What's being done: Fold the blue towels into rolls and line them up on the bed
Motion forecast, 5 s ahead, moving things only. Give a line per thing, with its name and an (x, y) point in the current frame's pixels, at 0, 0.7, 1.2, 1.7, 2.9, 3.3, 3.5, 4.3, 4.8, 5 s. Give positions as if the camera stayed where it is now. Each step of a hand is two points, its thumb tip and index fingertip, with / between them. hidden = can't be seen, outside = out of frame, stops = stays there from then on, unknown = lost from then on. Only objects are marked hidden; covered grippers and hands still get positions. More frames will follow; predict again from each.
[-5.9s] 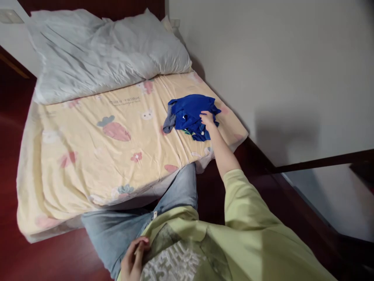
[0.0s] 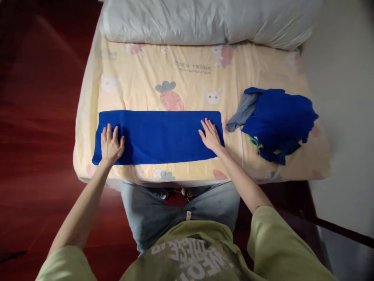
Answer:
blue towel: (161, 137) (162, 137) (162, 137) (162, 137) (164, 136) (162, 140) (154, 145) (153, 110) (156, 136) (164, 157)
left hand: (123, 136)/(115, 126) (112, 159)/(100, 152) (179, 206)/(183, 202) (174, 168)/(174, 165) (165, 166)/(167, 169) (130, 176)/(132, 173) (78, 177)/(75, 173) unknown
right hand: (201, 129)/(202, 120) (215, 152)/(218, 142) (209, 132)/(207, 126) (165, 102)/(166, 99) unknown

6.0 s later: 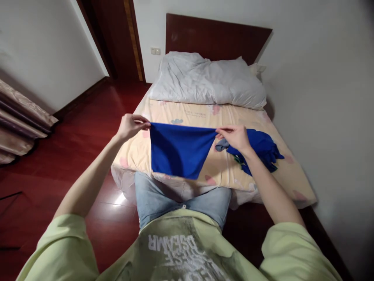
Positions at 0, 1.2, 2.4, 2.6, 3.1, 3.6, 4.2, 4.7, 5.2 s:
blue towel: (180, 149) (177, 157) (178, 155) (178, 154) (178, 155) (178, 155) (178, 155) stops
left hand: (153, 124)/(149, 124) (154, 178)/(155, 179) (157, 172)/(160, 170) (157, 168)/(158, 168) (156, 168)/(156, 168) (157, 167)/(157, 167) (157, 167)/(157, 167) (157, 173)/(160, 167) (156, 172)/(161, 170)
right hand: (214, 130)/(216, 131) (198, 178)/(195, 179) (198, 175)/(195, 173) (197, 170)/(197, 172) (197, 168)/(197, 171) (197, 167)/(197, 170) (198, 168)/(198, 168) (197, 175)/(193, 167) (198, 176)/(191, 172)

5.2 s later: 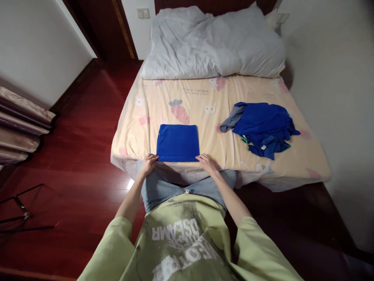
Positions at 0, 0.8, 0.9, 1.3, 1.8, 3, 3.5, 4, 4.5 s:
left hand: (156, 160)/(161, 157) (155, 154)/(157, 154) (155, 153)/(157, 154) (156, 152)/(157, 153) (157, 152)/(157, 153) (156, 159)/(161, 155) (157, 156)/(158, 154) (158, 153)/(158, 153) (159, 156)/(161, 155)

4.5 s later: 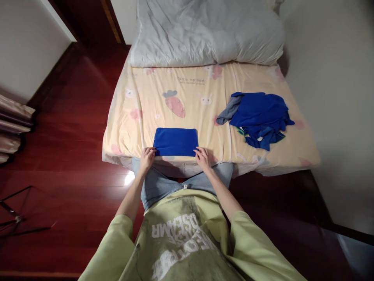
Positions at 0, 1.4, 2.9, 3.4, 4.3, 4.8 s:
blue towel: (176, 142) (176, 144) (175, 143) (175, 141) (175, 142) (137, 141)
left hand: (155, 152)/(157, 151) (153, 146)/(154, 147) (155, 145)/(154, 143) (154, 137)/(153, 136) (157, 149)/(160, 147) (127, 159)/(130, 155)
right hand: (197, 154)/(193, 150) (197, 148)/(196, 149) (196, 146)/(196, 143) (196, 140)/(196, 142) (197, 143)/(192, 141) (157, 124)/(154, 124)

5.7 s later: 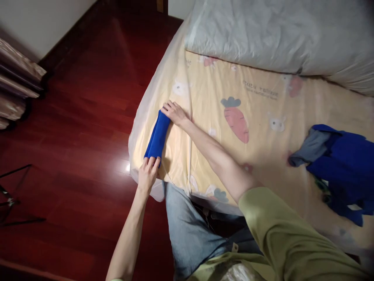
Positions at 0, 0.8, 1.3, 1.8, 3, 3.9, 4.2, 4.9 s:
blue towel: (158, 137) (164, 125) (162, 137) stops
blue towel: (345, 162) (345, 162) (345, 162) (357, 155) (306, 219) (234, 216) (250, 219) (283, 230)
left hand: (153, 164)/(159, 158) (163, 150)/(155, 138) (211, 221)/(214, 218) (215, 232)/(218, 227) outside outside outside outside
right hand: (165, 111)/(162, 112) (157, 138)/(153, 127) (292, 188)/(284, 180) (369, 173)/(361, 157) outside outside/(207, 260) outside/(220, 268) outside

